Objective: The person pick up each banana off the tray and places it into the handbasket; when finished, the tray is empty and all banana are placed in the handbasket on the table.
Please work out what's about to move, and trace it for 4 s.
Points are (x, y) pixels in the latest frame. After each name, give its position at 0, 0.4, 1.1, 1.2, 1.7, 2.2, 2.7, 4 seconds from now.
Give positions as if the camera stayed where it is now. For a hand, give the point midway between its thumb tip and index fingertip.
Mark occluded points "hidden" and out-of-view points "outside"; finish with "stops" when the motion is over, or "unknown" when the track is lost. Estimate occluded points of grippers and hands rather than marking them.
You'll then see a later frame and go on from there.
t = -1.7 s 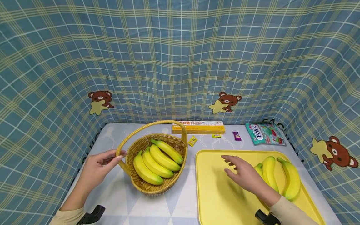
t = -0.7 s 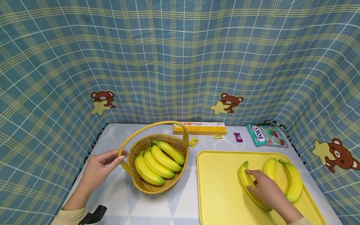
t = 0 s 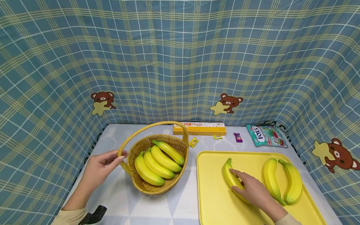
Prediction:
yellow banana: (234, 184) (229, 181) (196, 168) (191, 166) (166, 161) (145, 171) (142, 175) (144, 174)
right hand: (229, 180) (224, 178) (194, 168) (189, 166) (161, 157) (142, 167) (137, 171) (179, 173)

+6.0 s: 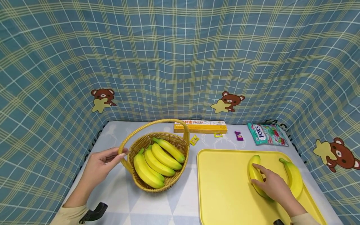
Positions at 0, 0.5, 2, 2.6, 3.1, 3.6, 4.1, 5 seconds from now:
yellow banana: (256, 178) (250, 174) (198, 169) (165, 162) (152, 164) stops
right hand: (251, 173) (245, 172) (195, 172) (163, 164) (148, 166) (150, 167) (160, 164) (228, 168)

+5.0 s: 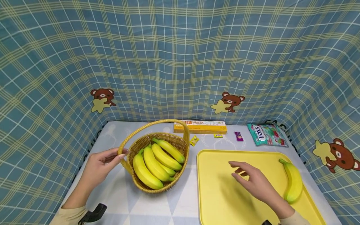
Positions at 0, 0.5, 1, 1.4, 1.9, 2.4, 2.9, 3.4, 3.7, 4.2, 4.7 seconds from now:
yellow banana: (295, 181) (295, 181) (293, 178) (275, 178) (260, 179) (247, 174) (215, 167) (180, 157) (171, 153) stops
right hand: (228, 168) (278, 171) (290, 176) (271, 174) (256, 175) (242, 168) (210, 161) (174, 153) (164, 149) (163, 148) (167, 147)

